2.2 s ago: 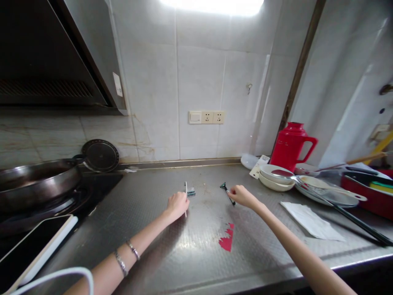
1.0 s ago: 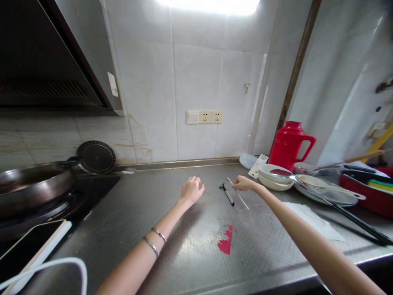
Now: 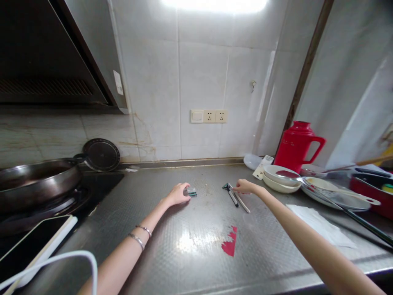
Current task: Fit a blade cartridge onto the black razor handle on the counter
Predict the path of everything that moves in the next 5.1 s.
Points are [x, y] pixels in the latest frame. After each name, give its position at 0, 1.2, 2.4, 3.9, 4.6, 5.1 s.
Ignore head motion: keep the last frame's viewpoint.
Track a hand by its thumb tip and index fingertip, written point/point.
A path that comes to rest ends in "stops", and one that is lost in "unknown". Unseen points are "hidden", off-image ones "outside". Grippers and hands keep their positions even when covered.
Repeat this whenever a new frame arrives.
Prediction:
clear blade cartridge case: [192, 193] [219, 194] hidden [244, 197] stops
left hand: [189, 198]/[190, 187] [218, 203]/[217, 187] [175, 189]/[176, 190] [159, 194]/[157, 189] stops
right hand: [234, 191]/[240, 195] [225, 204]/[217, 191] unknown

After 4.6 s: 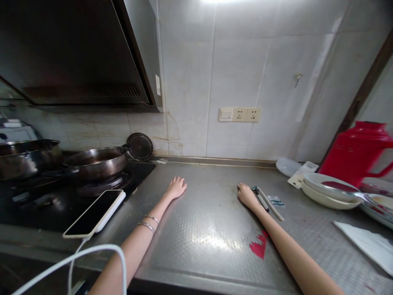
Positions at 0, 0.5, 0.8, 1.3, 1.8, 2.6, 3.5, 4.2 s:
black razor handle: [262, 200] [262, 200] [262, 200] [259, 197] [238, 176] [212, 178] [202, 189] [202, 187]
left hand: [186, 184]/[184, 180] [186, 184]/[185, 180] [186, 184]/[185, 180] [187, 184]/[185, 181] [194, 173]/[194, 174] [219, 177]/[215, 184] [204, 187]/[201, 188] [203, 185]/[200, 189]
right hand: [241, 191]/[235, 190] [251, 177]/[249, 176] [263, 195]/[263, 197] [261, 199]/[260, 199] [240, 180]/[239, 181] [216, 181]/[216, 182] [233, 190]/[232, 194] [255, 196]/[255, 200]

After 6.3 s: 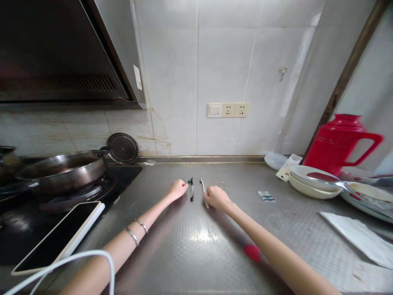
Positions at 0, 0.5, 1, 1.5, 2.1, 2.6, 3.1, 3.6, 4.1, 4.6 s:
clear blade cartridge case: [266, 196] [266, 196] [267, 195] [268, 195] [230, 185] [220, 188] [212, 190] stops
left hand: [187, 185]/[185, 193] [195, 189]/[191, 191] [196, 191]/[193, 191] [198, 189]/[194, 192] [216, 195]/[213, 182] [219, 196]/[216, 184] [212, 196]/[208, 189] [212, 198]/[208, 189] [186, 182]/[185, 178] [177, 183]/[175, 181]
right hand: [207, 194]/[209, 198] [263, 191]/[252, 183] [277, 201]/[261, 187] [275, 200]/[261, 187] [236, 190]/[227, 174] [227, 194]/[216, 175] [236, 199]/[224, 178] [236, 198]/[225, 177] [240, 185]/[238, 180] [242, 186]/[238, 184]

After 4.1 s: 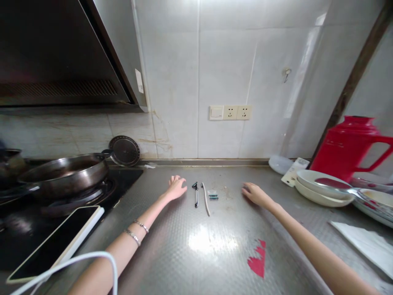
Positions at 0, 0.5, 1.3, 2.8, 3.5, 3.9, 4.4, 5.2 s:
black razor handle: [196, 195] [196, 195] [196, 195] [191, 180] [181, 177] [182, 185] [187, 182] [188, 181]
left hand: [187, 187]/[186, 182] [178, 188]/[176, 185] [177, 188]/[176, 185] [195, 183]/[193, 188] [184, 173]/[185, 182] [184, 179]/[186, 187] [187, 177]/[188, 183] [188, 175]/[189, 182]

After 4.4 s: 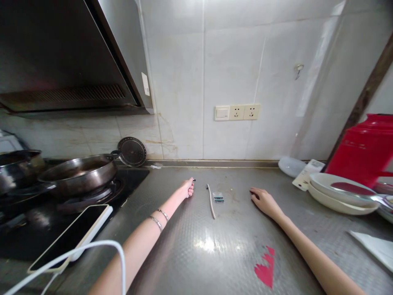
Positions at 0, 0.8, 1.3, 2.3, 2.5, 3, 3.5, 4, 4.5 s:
black razor handle: [191, 185] [192, 184] [189, 178] [194, 173] [194, 173] [193, 172] [196, 172] [204, 172] [199, 174]
white toothbrush: [211, 201] [211, 201] [211, 201] [211, 201] [210, 200] [218, 189] [220, 159] [221, 163] [217, 168]
left hand: [192, 178]/[193, 185] [193, 176]/[193, 183] [192, 173]/[195, 173] [201, 172]/[196, 169] [200, 171]/[195, 169] [200, 172]/[194, 169] [201, 171]/[203, 169] [206, 175]/[209, 174] [206, 176]/[208, 176]
right hand: [253, 196]/[249, 192] [253, 195]/[249, 192] [253, 196]/[249, 191] [212, 197]/[215, 198] [209, 200]/[211, 201] [220, 190]/[223, 198] [228, 161]/[222, 158] [226, 165]/[222, 163] [223, 169]/[218, 167]

